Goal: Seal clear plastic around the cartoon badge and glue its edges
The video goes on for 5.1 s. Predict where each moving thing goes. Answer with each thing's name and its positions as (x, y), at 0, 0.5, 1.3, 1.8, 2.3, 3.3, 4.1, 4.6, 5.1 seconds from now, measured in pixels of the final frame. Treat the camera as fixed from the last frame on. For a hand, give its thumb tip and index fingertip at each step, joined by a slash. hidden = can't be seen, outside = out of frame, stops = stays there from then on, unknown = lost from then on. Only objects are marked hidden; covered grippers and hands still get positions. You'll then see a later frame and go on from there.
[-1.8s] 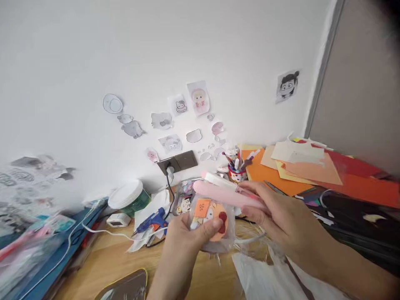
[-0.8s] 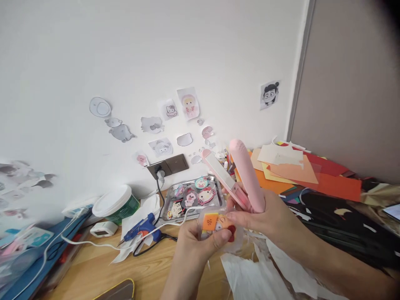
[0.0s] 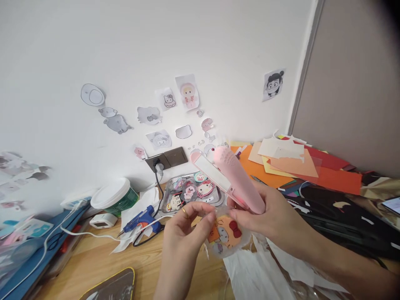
pink mini hair straightener: (236, 183) (234, 187) (242, 181) (241, 176) (242, 172) (229, 194) (228, 192) (228, 188) (238, 189)
orange cartoon badge in clear plastic: (224, 233) (223, 237) (210, 214) (214, 208) (215, 210) (214, 217) (204, 205) (205, 205) (198, 207)
left hand: (218, 211)/(214, 212) (221, 215)/(218, 219) (213, 207)/(207, 207) (216, 211)/(207, 207) (217, 206)/(209, 203) (217, 211)/(207, 207) (201, 202)/(196, 196) (205, 201)/(196, 194) (200, 198)/(196, 192)
right hand: (232, 212)/(239, 207) (230, 218)/(233, 210) (246, 172)/(236, 202) (231, 209)/(239, 199) (230, 199)/(239, 194) (229, 197)/(225, 205) (228, 194)/(224, 208) (228, 187)/(225, 197) (233, 182)/(229, 203)

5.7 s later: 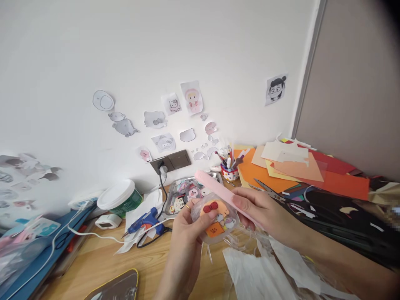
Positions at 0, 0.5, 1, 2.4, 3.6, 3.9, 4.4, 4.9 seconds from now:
pink mini hair straightener: (231, 198) (221, 209) (220, 213) (225, 211) (227, 194) (232, 187) (230, 192) (234, 191)
orange cartoon badge in clear plastic: (214, 217) (207, 215) (206, 218) (209, 214) (200, 198) (199, 202) (201, 205) (202, 206)
left hand: (218, 208)/(211, 201) (206, 219)/(195, 189) (197, 218)/(198, 205) (207, 222)/(192, 187) (194, 201)/(191, 196) (198, 200)/(191, 194) (203, 203)/(195, 196) (204, 200)/(199, 194)
right hand: (230, 194)/(233, 212) (232, 222)/(228, 197) (230, 223)/(228, 197) (233, 227)/(231, 196) (237, 211)/(232, 179) (239, 190)/(235, 206) (234, 192)/(235, 208) (233, 186)/(233, 207)

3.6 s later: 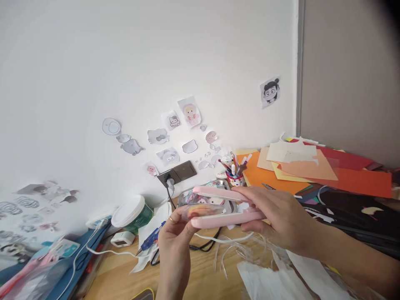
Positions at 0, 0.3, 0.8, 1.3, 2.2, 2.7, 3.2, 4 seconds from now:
pink mini hair straightener: (230, 207) (234, 198) (234, 203) (238, 202) (234, 213) (234, 216) (240, 211) (235, 216)
orange cartoon badge in clear plastic: (205, 212) (204, 216) (207, 218) (207, 220) (210, 225) (211, 227) (205, 223) (209, 230)
left hand: (199, 215)/(196, 210) (202, 214)/(197, 208) (207, 217)/(201, 209) (208, 214)/(204, 207) (215, 217)/(207, 207) (218, 220)/(209, 212) (209, 217)/(203, 212) (213, 221)/(211, 217)
right hand: (241, 224)/(234, 190) (242, 201)/(240, 218) (237, 204)/(241, 220) (236, 197)/(239, 218) (233, 212)/(238, 228) (231, 213)/(238, 229) (233, 205)/(236, 227) (231, 209)/(231, 226)

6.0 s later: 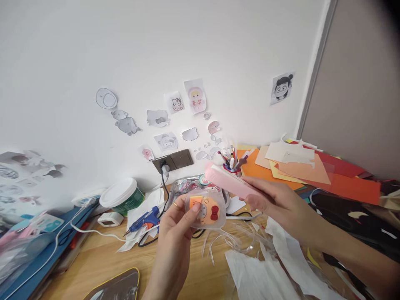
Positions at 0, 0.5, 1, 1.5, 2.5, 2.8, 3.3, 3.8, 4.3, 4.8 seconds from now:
pink mini hair straightener: (240, 187) (238, 188) (232, 194) (237, 194) (237, 194) (233, 197) (232, 214) (232, 212) (233, 214) (234, 205)
orange cartoon badge in clear plastic: (205, 209) (205, 222) (206, 228) (210, 226) (212, 223) (209, 216) (209, 214) (210, 215) (210, 216) (209, 210)
left hand: (199, 201)/(202, 201) (208, 205)/(205, 204) (209, 208)/(207, 212) (210, 206)/(211, 207) (209, 207)/(206, 201) (207, 208)/(199, 201) (207, 213)/(193, 208) (207, 216)/(196, 203) (220, 218)/(211, 203) (220, 218)/(209, 207)
right hand: (244, 192)/(238, 195) (243, 195)/(238, 207) (239, 203)/(239, 216) (240, 199)/(234, 210) (241, 196)/(241, 217) (237, 211)/(230, 196) (243, 228)/(237, 198) (244, 224)/(238, 198) (245, 224)/(240, 201) (245, 222)/(247, 182)

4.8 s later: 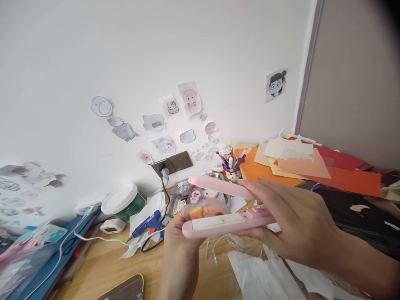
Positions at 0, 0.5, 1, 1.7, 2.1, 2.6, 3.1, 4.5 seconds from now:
pink mini hair straightener: (231, 207) (231, 209) (234, 207) (232, 213) (233, 208) (231, 215) (248, 186) (249, 195)
orange cartoon badge in clear plastic: (207, 212) (206, 212) (206, 213) (205, 213) (199, 210) (201, 213) (206, 216) (233, 242)
left hand: (218, 220)/(207, 209) (219, 222)/(210, 212) (217, 218)/(210, 212) (215, 216)/(208, 210) (206, 213)/(200, 206) (208, 208)/(200, 206) (209, 210)/(205, 204) (237, 235)/(232, 226)
right hand: (243, 223)/(243, 183) (242, 225)/(239, 190) (245, 222)/(238, 191) (243, 233)/(236, 194) (244, 227)/(240, 190) (240, 236)/(234, 191) (247, 191)/(245, 208) (236, 213)/(241, 216)

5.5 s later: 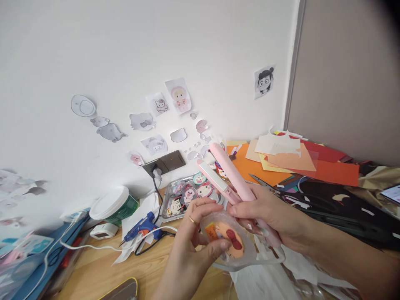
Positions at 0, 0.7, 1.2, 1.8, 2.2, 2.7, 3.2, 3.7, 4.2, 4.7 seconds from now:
pink mini hair straightener: (239, 190) (227, 195) (218, 208) (218, 217) (220, 207) (220, 206) (222, 202) (225, 187) (226, 196) (238, 180)
orange cartoon badge in clear plastic: (224, 239) (201, 222) (205, 226) (204, 228) (206, 228) (207, 230) (208, 227) (206, 220) (207, 223) (212, 227)
left hand: (230, 241)/(223, 211) (206, 223)/(195, 200) (211, 230)/(200, 203) (214, 233)/(201, 196) (210, 227)/(185, 185) (208, 227)/(181, 187) (212, 225)/(186, 187) (208, 217)/(193, 196) (208, 218)/(199, 204) (215, 225)/(202, 216)
right hand: (227, 210)/(235, 209) (232, 213)/(224, 180) (229, 221)/(221, 192) (235, 229)/(223, 196) (233, 220)/(224, 192) (233, 218)/(226, 197) (231, 210)/(227, 194) (228, 206)/(224, 175) (230, 196)/(236, 225) (223, 206)/(228, 204)

